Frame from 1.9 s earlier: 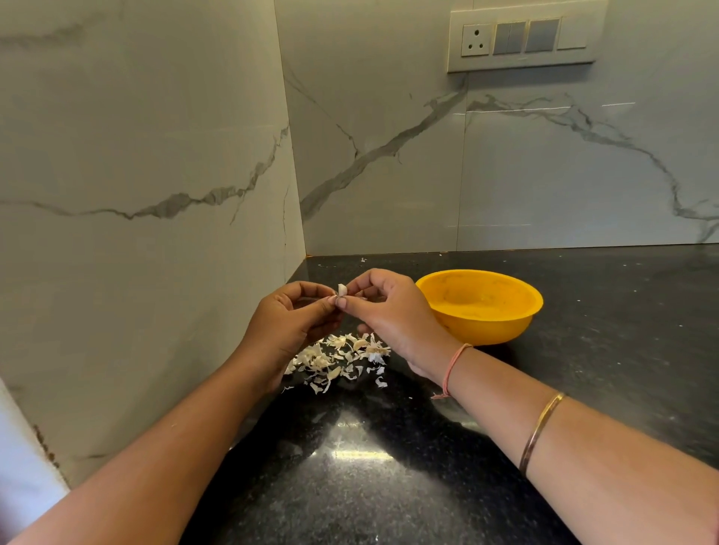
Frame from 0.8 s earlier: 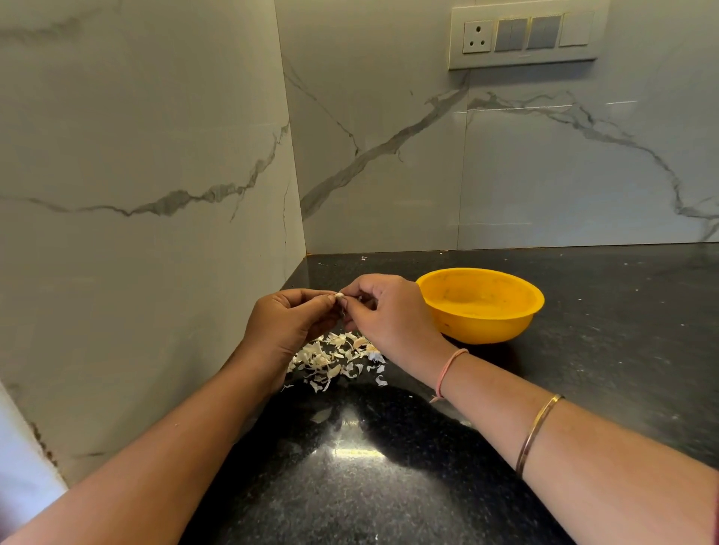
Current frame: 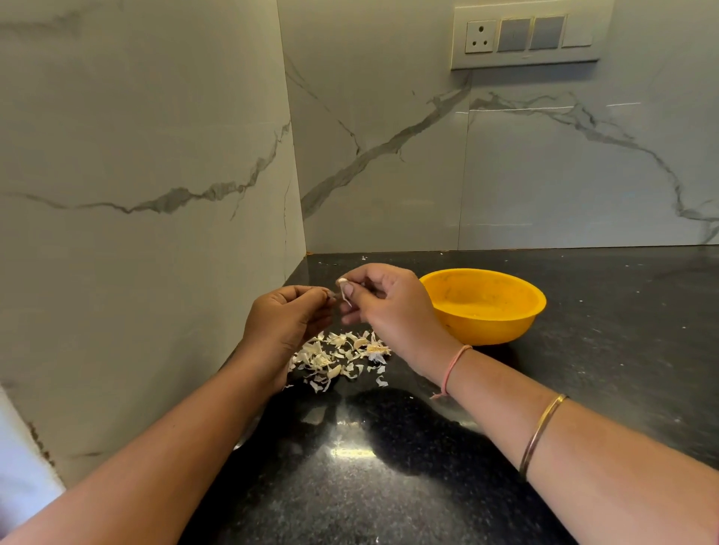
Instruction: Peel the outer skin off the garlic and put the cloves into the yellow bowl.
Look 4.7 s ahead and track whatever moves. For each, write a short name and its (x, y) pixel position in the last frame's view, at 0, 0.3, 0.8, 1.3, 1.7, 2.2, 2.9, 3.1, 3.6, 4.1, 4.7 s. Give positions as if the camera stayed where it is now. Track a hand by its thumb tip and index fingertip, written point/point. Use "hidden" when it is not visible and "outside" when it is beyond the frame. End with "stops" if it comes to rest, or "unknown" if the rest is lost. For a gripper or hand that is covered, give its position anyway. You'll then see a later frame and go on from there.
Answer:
small white garlic clove: (343, 284) (347, 282) (342, 293) (327, 294) (333, 290) (341, 292) (335, 300) (335, 303) (336, 293) (337, 301) (333, 302)
left hand: (328, 292)/(333, 295) (330, 283)/(328, 295) (339, 289)/(347, 278) (322, 286)/(324, 275) (332, 294)/(336, 277) (342, 292)/(344, 286) (335, 301)/(342, 299) (333, 303)/(343, 303) (332, 294)/(343, 291) (340, 299)/(342, 314) (327, 303)/(328, 323)
right hand: (347, 287)/(337, 287) (346, 288)/(339, 288) (341, 298)/(338, 300) (343, 303)/(338, 304) (337, 291)/(338, 275) (345, 293)/(339, 287) (336, 301)/(335, 299) (334, 302)/(334, 301) (341, 289)/(336, 289) (342, 290)/(333, 291) (340, 298)/(333, 303)

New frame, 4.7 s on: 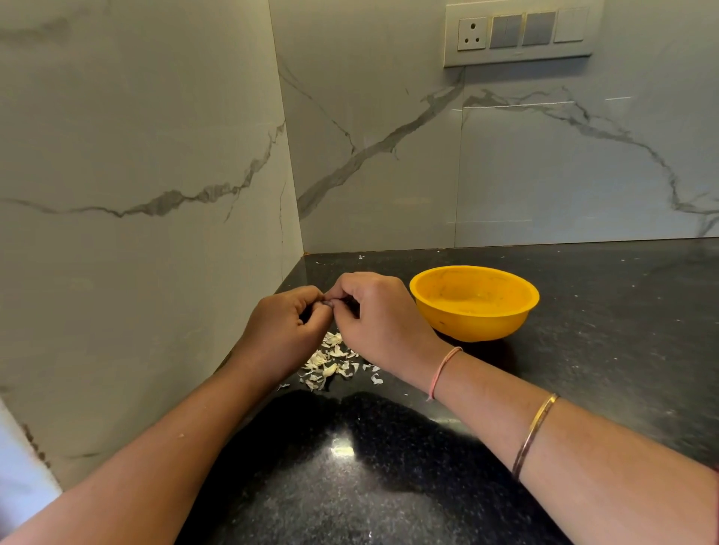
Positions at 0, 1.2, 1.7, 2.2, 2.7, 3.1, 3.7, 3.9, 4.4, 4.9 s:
small white garlic clove: (327, 301) (327, 289) (335, 277) (333, 291) (334, 304) (333, 304) (332, 287) (335, 284) (324, 283) (330, 288)
left hand: (322, 302)/(323, 323) (316, 288)/(323, 295) (318, 289)/(320, 283) (332, 289)/(337, 288) (332, 306)/(337, 310) (328, 306)/(330, 313) (321, 287)/(332, 288) (321, 283)/(332, 284) (314, 284)/(322, 285) (319, 287)/(328, 287)
right hand: (334, 297)/(327, 302) (333, 288)/(324, 284) (338, 279)/(330, 276) (337, 287)/(331, 284) (340, 298)/(330, 296) (340, 302)/(329, 305) (338, 288)/(332, 283) (339, 284)/(332, 276) (326, 285)/(328, 279) (346, 283)/(336, 284)

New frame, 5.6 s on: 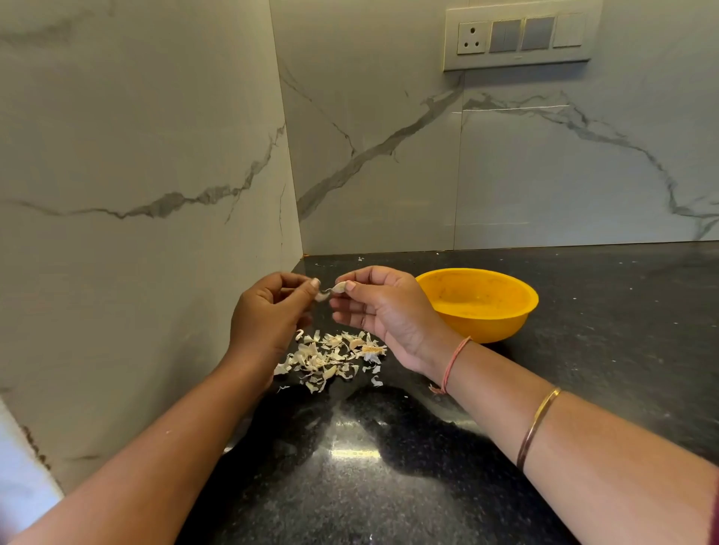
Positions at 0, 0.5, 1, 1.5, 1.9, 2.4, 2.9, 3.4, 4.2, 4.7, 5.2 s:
left hand: (313, 279)/(317, 283) (331, 291)/(334, 290) (329, 289)/(333, 289) (325, 291)/(329, 294) (325, 291)/(328, 294) (326, 292)/(330, 295) (321, 290)/(315, 296) (333, 294)/(334, 289) (327, 286)/(327, 296) (312, 301)/(333, 291) (317, 300)/(321, 286)
right hand: (343, 287)/(334, 283) (341, 284)/(341, 281) (334, 290)/(335, 283) (331, 293)/(329, 286) (339, 291)/(330, 289) (337, 295)/(331, 290) (345, 291)/(342, 282) (346, 284)/(344, 279) (331, 292)/(329, 288) (420, 263)/(418, 254) (379, 260)/(378, 266)

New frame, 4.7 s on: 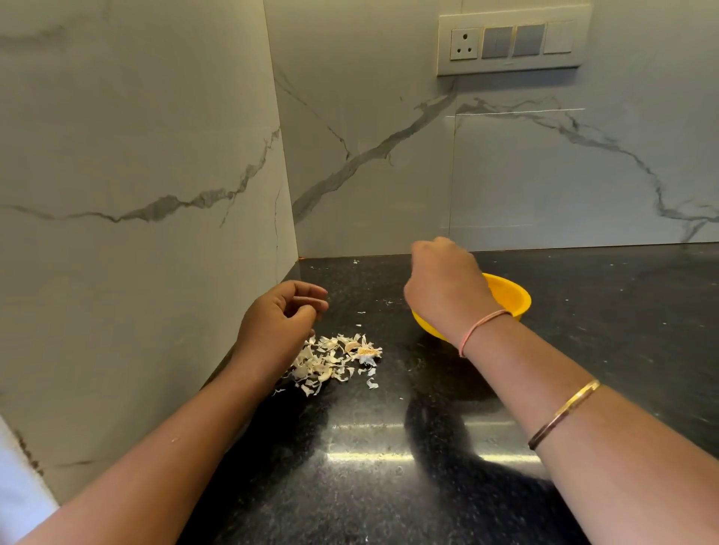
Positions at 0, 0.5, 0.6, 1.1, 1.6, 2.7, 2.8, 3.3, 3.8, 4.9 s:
garlic clove with thin tail: hidden hidden hidden hidden (340, 304) (330, 297) (327, 294) (332, 295) (332, 297) (339, 291)
left hand: (307, 304)/(328, 294) (313, 303)/(316, 288) (316, 303)/(316, 288) (327, 303)/(316, 283) (326, 302)/(337, 294) (331, 299)/(336, 287) (329, 298)/(334, 285) (329, 297)/(330, 290) (329, 296)/(335, 293) (321, 298)/(334, 287)
right hand: (415, 265)/(412, 257) (373, 263)/(373, 269) (345, 298)/(344, 303) (344, 338)/(341, 336) (339, 302)/(341, 295) (337, 297)/(335, 295) (334, 296)/(333, 286) (333, 296)/(331, 292) (334, 297)/(335, 296) (339, 290)/(336, 287)

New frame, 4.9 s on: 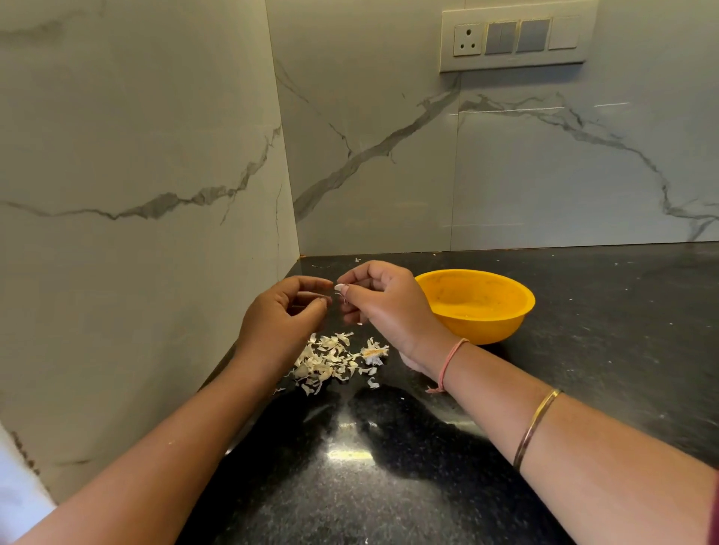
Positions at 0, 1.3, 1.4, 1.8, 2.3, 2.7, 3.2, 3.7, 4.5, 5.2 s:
garlic clove with thin tail: (340, 289) (329, 312) (327, 310) (330, 305) (326, 307) (324, 309) (321, 298) (321, 303) (324, 296) (325, 289)
left hand: (322, 297)/(335, 285) (329, 309)/(331, 330) (326, 307)/(326, 329) (328, 303)/(328, 324) (328, 311)/(317, 332) (322, 309)/(320, 329) (311, 301)/(315, 324) (322, 304)/(316, 333) (324, 301)/(320, 329) (308, 298)/(316, 313)
right hand: (340, 289)/(337, 285) (333, 313)/(339, 313) (331, 312)/(337, 312) (334, 303)/(327, 301) (333, 304)/(328, 307) (328, 307)/(322, 312) (331, 293)/(321, 294) (332, 297)/(320, 302) (331, 304)/(331, 310) (336, 282)/(329, 283)

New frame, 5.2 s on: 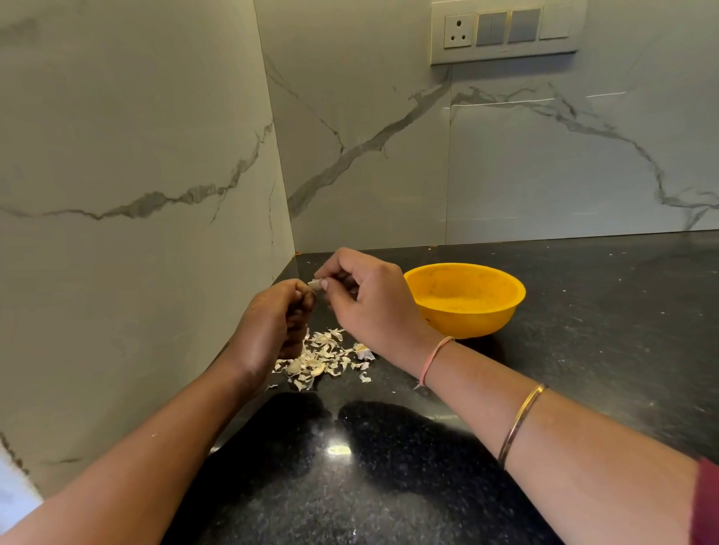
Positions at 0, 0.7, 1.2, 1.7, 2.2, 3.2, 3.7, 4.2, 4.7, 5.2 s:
garlic clove with thin tail: (316, 285) (316, 290) (315, 304) (316, 285) (326, 280) (322, 283) (324, 285) (320, 294) stops
left hand: (299, 295)/(306, 309) (313, 287)/(315, 315) (319, 295)/(314, 326) (305, 290)/(310, 317) (311, 287)/(316, 284) (318, 284)/(317, 272) (318, 288)/(323, 285) (317, 293)/(324, 292) stops
right hand: (326, 278)/(320, 279) (324, 283)/(317, 281) (323, 296)/(316, 301) (324, 283)/(315, 282) (329, 283)/(326, 274) (323, 290)/(319, 279) (325, 292)/(324, 283) (325, 294)/(322, 293) (330, 297)/(322, 299) (320, 292)/(320, 289)

